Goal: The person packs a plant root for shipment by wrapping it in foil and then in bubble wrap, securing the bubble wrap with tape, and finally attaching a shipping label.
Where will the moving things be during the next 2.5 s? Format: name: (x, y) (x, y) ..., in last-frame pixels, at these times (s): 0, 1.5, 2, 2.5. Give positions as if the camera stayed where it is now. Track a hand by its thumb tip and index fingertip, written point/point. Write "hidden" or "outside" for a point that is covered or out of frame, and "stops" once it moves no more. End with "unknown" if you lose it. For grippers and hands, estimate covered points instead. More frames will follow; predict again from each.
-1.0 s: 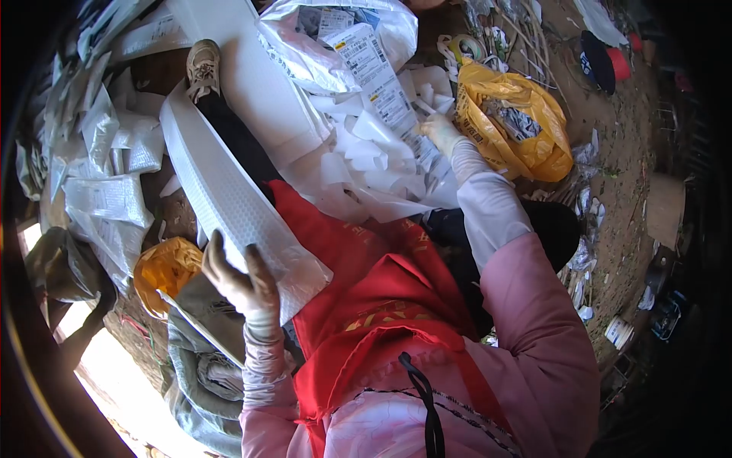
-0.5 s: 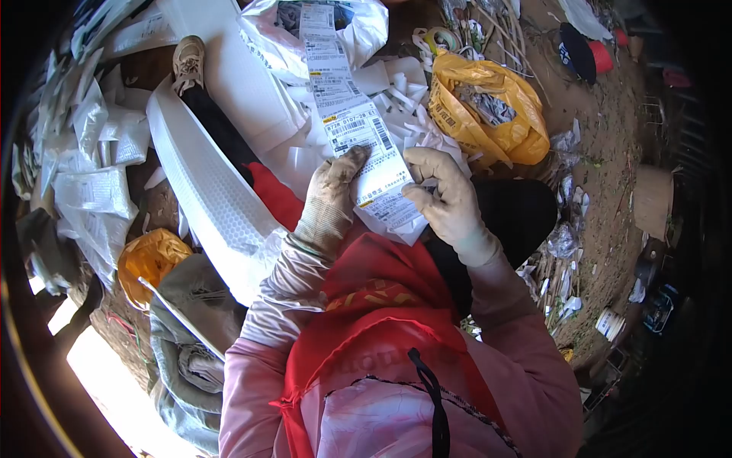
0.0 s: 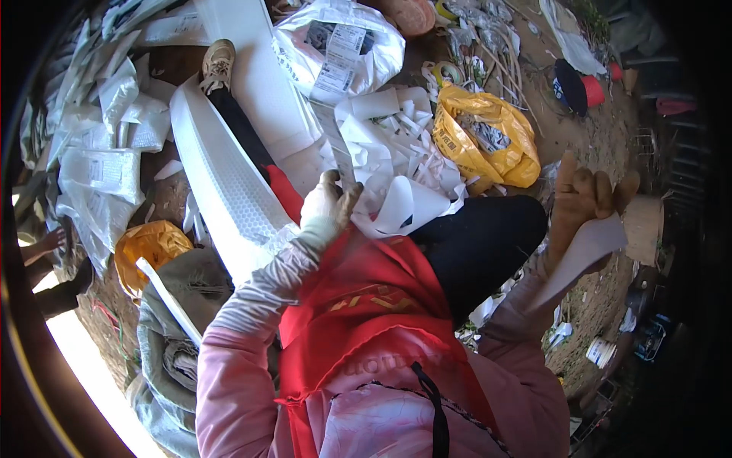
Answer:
long bubble-wrapped package: (223, 189) (225, 216) (194, 178) (65, 183)
single shipping label: (586, 252) (200, 210) (185, 206) (51, 168)
left hand: (354, 184)/(341, 178) (213, 230)/(232, 221) (217, 253)/(210, 234) (54, 186)/(52, 194)
right hand: (613, 227)/(620, 177) (252, 291)/(253, 217) (288, 347)/(274, 284) (417, 213)/(418, 183)

